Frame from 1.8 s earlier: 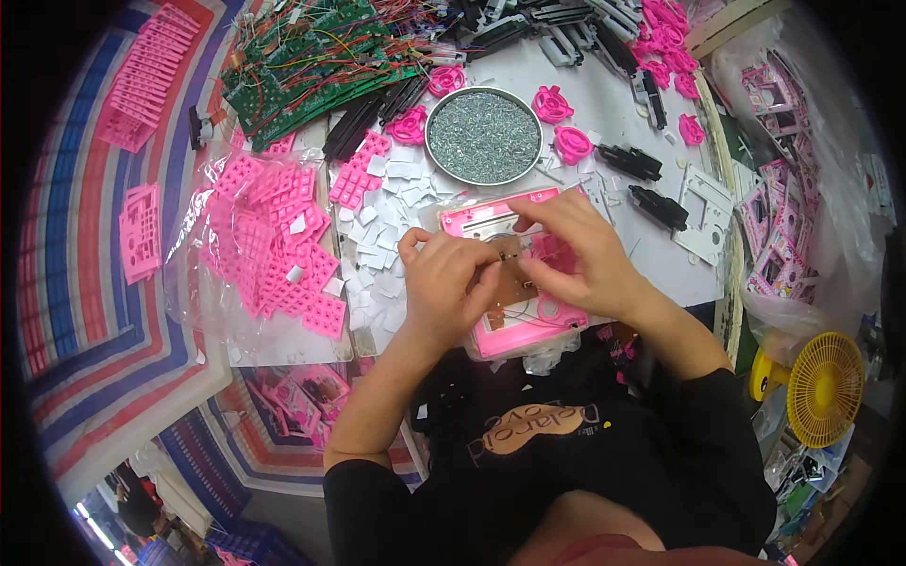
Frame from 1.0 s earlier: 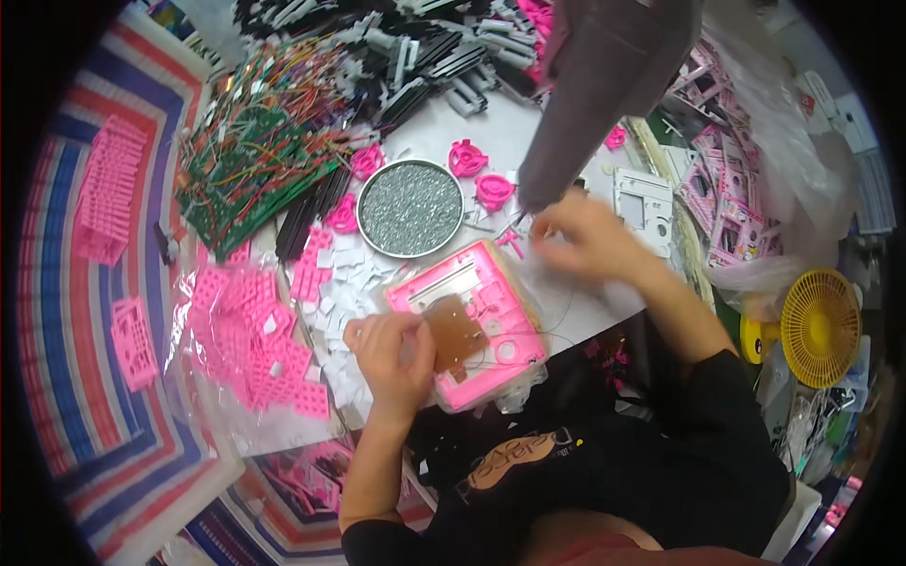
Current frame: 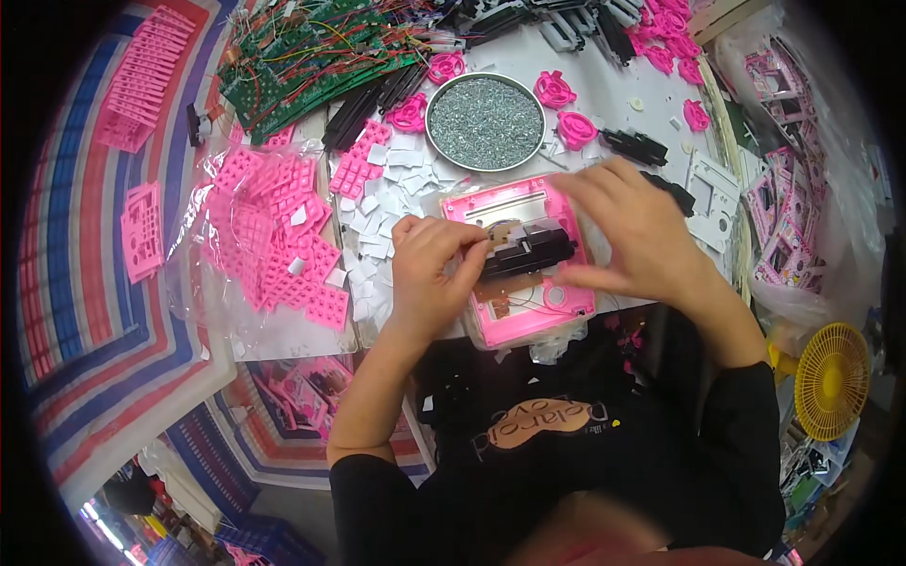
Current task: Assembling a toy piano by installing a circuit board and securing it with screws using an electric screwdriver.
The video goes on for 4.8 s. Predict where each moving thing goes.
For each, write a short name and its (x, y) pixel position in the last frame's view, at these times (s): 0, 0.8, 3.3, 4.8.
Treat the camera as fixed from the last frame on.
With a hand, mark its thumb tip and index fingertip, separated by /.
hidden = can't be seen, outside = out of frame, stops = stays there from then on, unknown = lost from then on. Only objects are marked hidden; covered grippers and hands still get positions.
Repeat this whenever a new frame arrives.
dark gray electric screwdriver: (708, 57) (708, 57) hidden (751, 96)
brown circuit board with wires: (504, 280) (496, 244) (491, 293) (496, 235)
black and gray motor mechanism: (527, 250) (506, 267) (521, 254) (548, 252)
left hand: (481, 244)/(480, 240) (479, 269)/(492, 253) (491, 256)/(512, 234) (550, 244)/(540, 207)
right hand: (555, 257)/(564, 201) (542, 279)/(504, 243) outside (685, 133)/(642, 63)

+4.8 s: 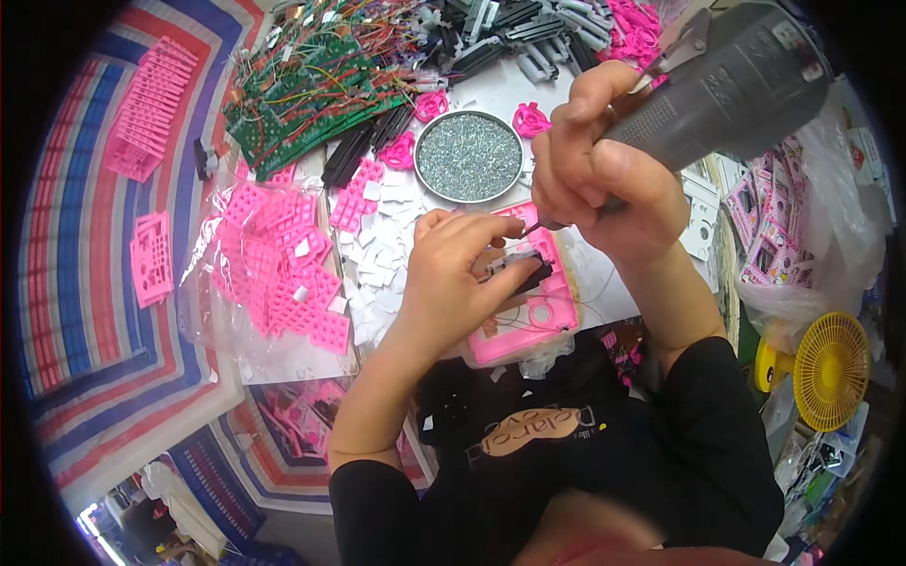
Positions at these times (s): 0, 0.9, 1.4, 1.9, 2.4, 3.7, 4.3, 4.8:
dark gray electric screwdriver: (708, 102) (572, 117) (659, 121) (693, 134) (687, 221) (618, 275) (644, 165) hidden
black and gray motor mechanism: (521, 272) (492, 276) (513, 275) (514, 275) (505, 275) (497, 289) (512, 274) (496, 234)
left hand: (526, 265)/(515, 232) (435, 266)/(431, 258) (508, 265)/(495, 260) (493, 281)/(484, 277) (495, 294)/(495, 288) (502, 307)/(484, 275) (502, 307)/(479, 272) (492, 293)/(463, 243)
right hand: (611, 154)/(572, 99) (482, 193)/(478, 167) (562, 184)/(519, 135) (609, 186)/(561, 134) (561, 277)/(542, 209) (484, 304)/(489, 264) (512, 303)/(469, 223) (518, 204)/(520, 190)

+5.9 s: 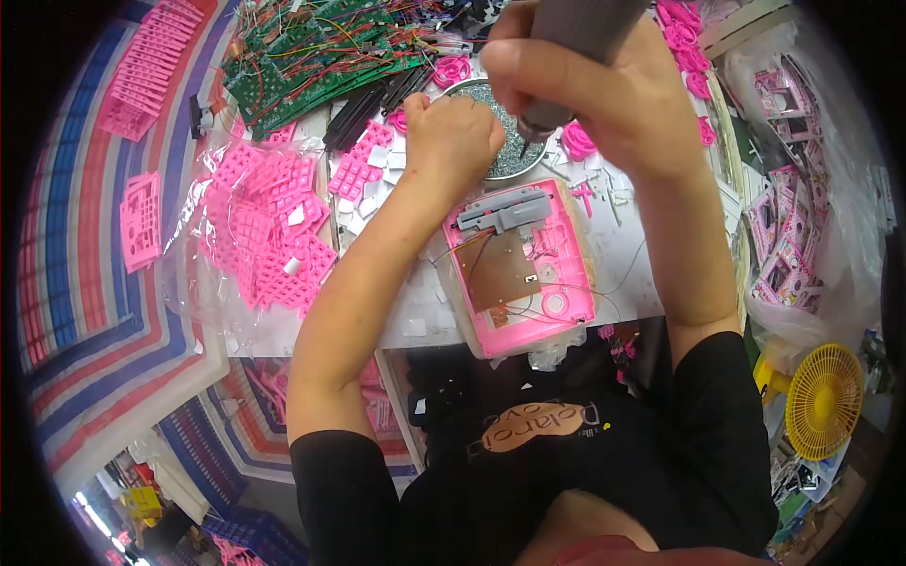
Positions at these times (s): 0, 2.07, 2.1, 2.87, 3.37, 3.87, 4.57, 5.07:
dark gray electric screwdriver: (580, 31) hidden hidden (719, 43) stops
pink wheel knob: (578, 140) (583, 178) (579, 203) (549, 276) (529, 279) (527, 272) hidden hidden
pink toy casing with keypad holes: hidden hidden hidden hidden hidden (125, 207) (513, 269) (512, 343)
cartoon printed face card: hidden hidden hidden hidden hidden hidden (725, 289) (509, 288)
left hand: (497, 124)/(482, 131) (435, 361)/(435, 330) (456, 355)/(459, 324) (172, 163)/(125, 177) (131, 231)/(112, 226) unknown
right hand: (522, 58)/outside (587, 153)/(596, 149) (584, 182)/(594, 176) (561, 250)/(563, 245) (539, 273)/(541, 262) (790, 212)/(795, 198) (748, 243)/(757, 188) (555, 291)/(517, 239)

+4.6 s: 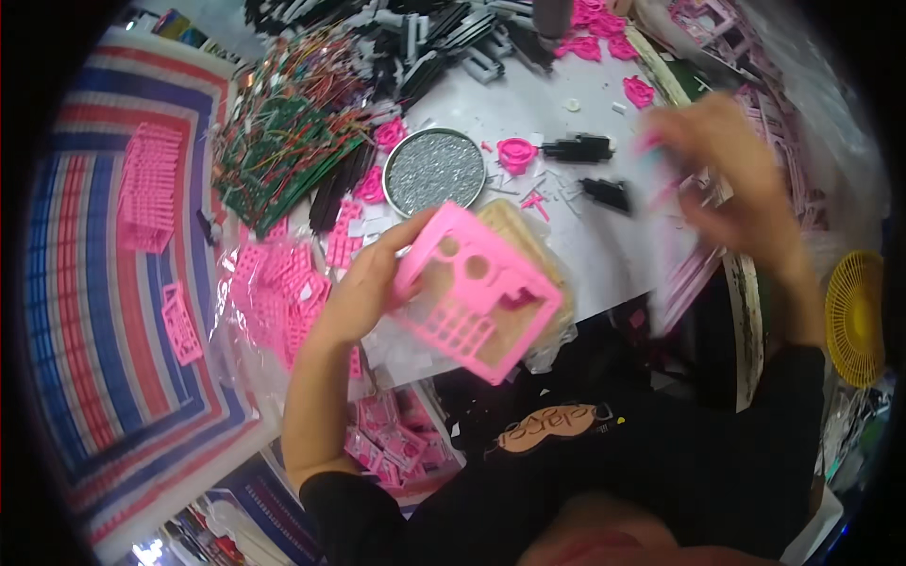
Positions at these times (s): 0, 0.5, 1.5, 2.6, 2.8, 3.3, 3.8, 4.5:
pink toy casing with keypad holes: (474, 293) (491, 355) (461, 289) (464, 297) (462, 303) (442, 298) (438, 281) (443, 278)
cartoon printed face card: (677, 241) (471, 310) (450, 306) (447, 326) (448, 331) (442, 320) (440, 301) (448, 301)
left hand: (395, 242)/(426, 220) (428, 303)/(412, 243) (469, 336)/(380, 278) (469, 352)/(374, 303) (471, 357)/(377, 309) (377, 312)/(377, 295) (349, 296)/(382, 280) (372, 315)/(379, 280)
right hand: (691, 183)/(661, 123) (503, 302)/(471, 267) (487, 263)/(455, 249) (475, 281)/(460, 268) (468, 299)/(453, 271) (489, 345)/(456, 290) (504, 328)/(473, 307) (497, 301)/(486, 292)

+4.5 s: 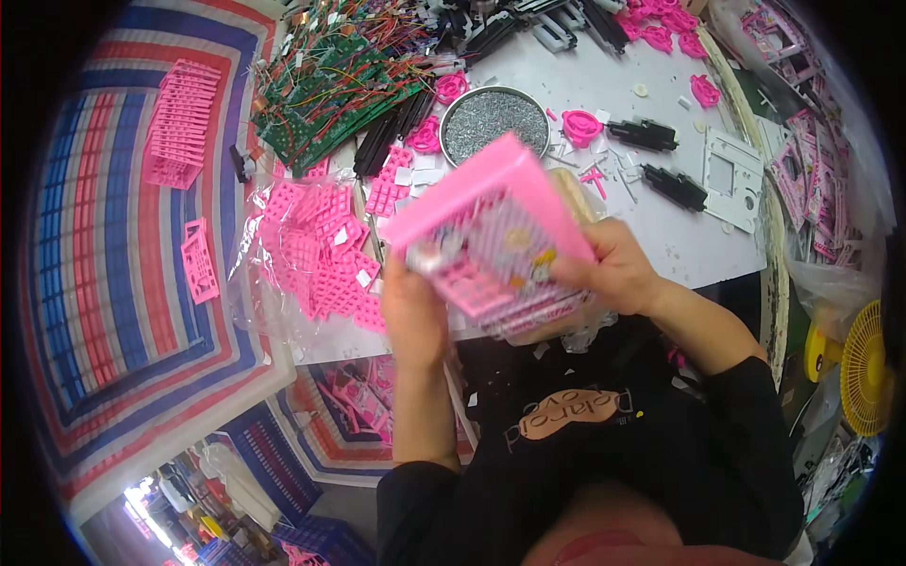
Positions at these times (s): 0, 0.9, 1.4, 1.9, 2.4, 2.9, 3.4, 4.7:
dark gray electric screwdriver: (543, 25) (543, 25) (543, 25) (543, 25) (543, 25) (543, 25) hidden (591, 52)
pink toy casing with keypad holes: (493, 238) (544, 258) (540, 253) stops
small white plastic disc: (640, 89) (640, 89) (640, 89) (640, 89) (614, 165) (575, 259) (565, 259) (565, 259)
left hand: (415, 264)/(426, 228) (509, 347)/(530, 315) (546, 316)/(551, 271) (535, 310)/(545, 274) (539, 256)/(535, 245) (549, 298)/(552, 268) (547, 299)/(553, 268) (521, 138)/(510, 132)
right hand: (550, 269)/(537, 259) (607, 304)/(591, 277) (622, 234)/(612, 217) (673, 85)/(669, 73) (593, 174)/(574, 163) (582, 252)/(587, 243) (576, 250)/(578, 236) (544, 17)/outside

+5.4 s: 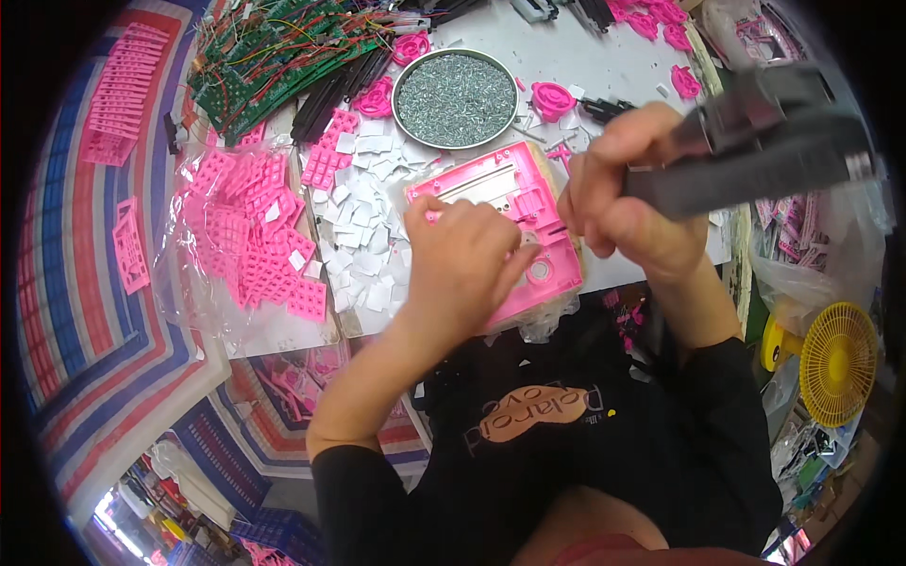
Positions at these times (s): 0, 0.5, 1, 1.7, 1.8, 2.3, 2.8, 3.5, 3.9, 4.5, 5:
dark gray electric screwdriver: (743, 156) (749, 221) (716, 206) (723, 200) (702, 203) (649, 177) (718, 67) hidden hidden (702, 28) (702, 28)
pink rubber keypad: hidden hidden hidden hidden hidden hidden (295, 230) (480, 310) (468, 243) hidden hidden
left hand: (523, 244)/(507, 242) (527, 266)/(518, 260) (543, 262)/(519, 226) (544, 269)/(527, 244) (538, 276)/(524, 239) (529, 271)/(518, 246) (280, 244)/(279, 240) (428, 310)/(426, 293) (472, 295)/(470, 266) (221, 100)/(205, 116) (232, 74)/(220, 89)
right hand: (613, 220)/(590, 115) (590, 309)/(587, 195) (565, 255)/(575, 194) (582, 244)/(592, 182) (558, 239)/(574, 189) (537, 237)/(536, 189) (635, 101)/(618, 28) (494, 310)/(486, 288) (469, 228)/(462, 202) (493, 338)/(460, 250) (499, 333)/(460, 250)

